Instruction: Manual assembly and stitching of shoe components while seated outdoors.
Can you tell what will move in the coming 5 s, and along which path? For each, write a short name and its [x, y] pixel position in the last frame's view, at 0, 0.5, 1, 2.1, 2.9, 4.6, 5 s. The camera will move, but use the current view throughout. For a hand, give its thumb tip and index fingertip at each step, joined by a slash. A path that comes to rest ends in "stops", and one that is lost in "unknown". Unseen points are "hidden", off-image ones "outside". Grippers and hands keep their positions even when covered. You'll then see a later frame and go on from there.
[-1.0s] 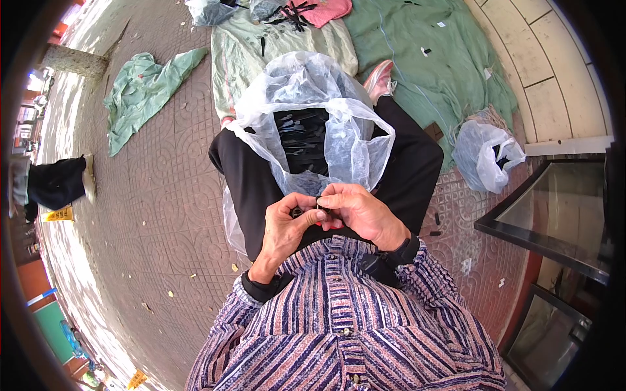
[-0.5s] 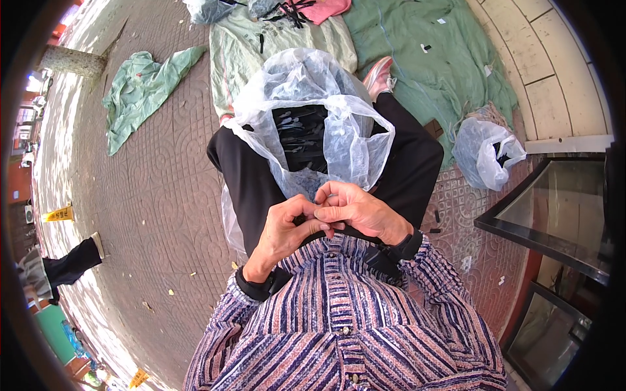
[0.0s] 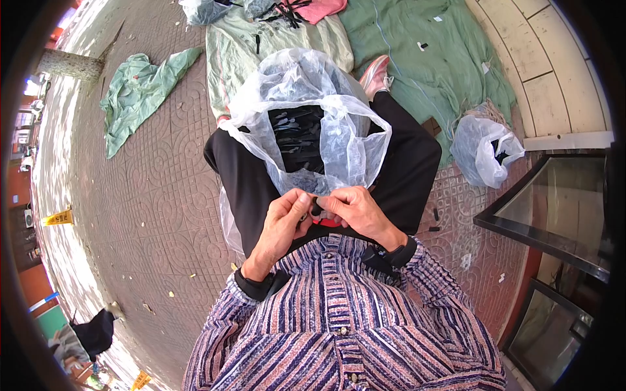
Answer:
short black strap: [316, 206] [409, 155] hidden hidden hidden hidden hidden
short black strap: hidden hidden hidden [329, 175] [313, 202] [316, 195] [317, 191]
handful of small metal buckles: [302, 218] [306, 214] [290, 233] [292, 198] [287, 198] [290, 207] [290, 202]
left hand: [310, 199]/[318, 203] [308, 206]/[318, 202] [290, 214]/[302, 221] [294, 190]/[300, 179] [293, 198]/[299, 188] [315, 199]/[311, 192] [308, 195]/[314, 189]
right hand: [323, 201]/[325, 215] [407, 162]/[402, 164] [307, 123]/[301, 113] [346, 195]/[330, 172] [328, 207]/[318, 203] [320, 183]/[325, 170] [319, 181]/[331, 166]

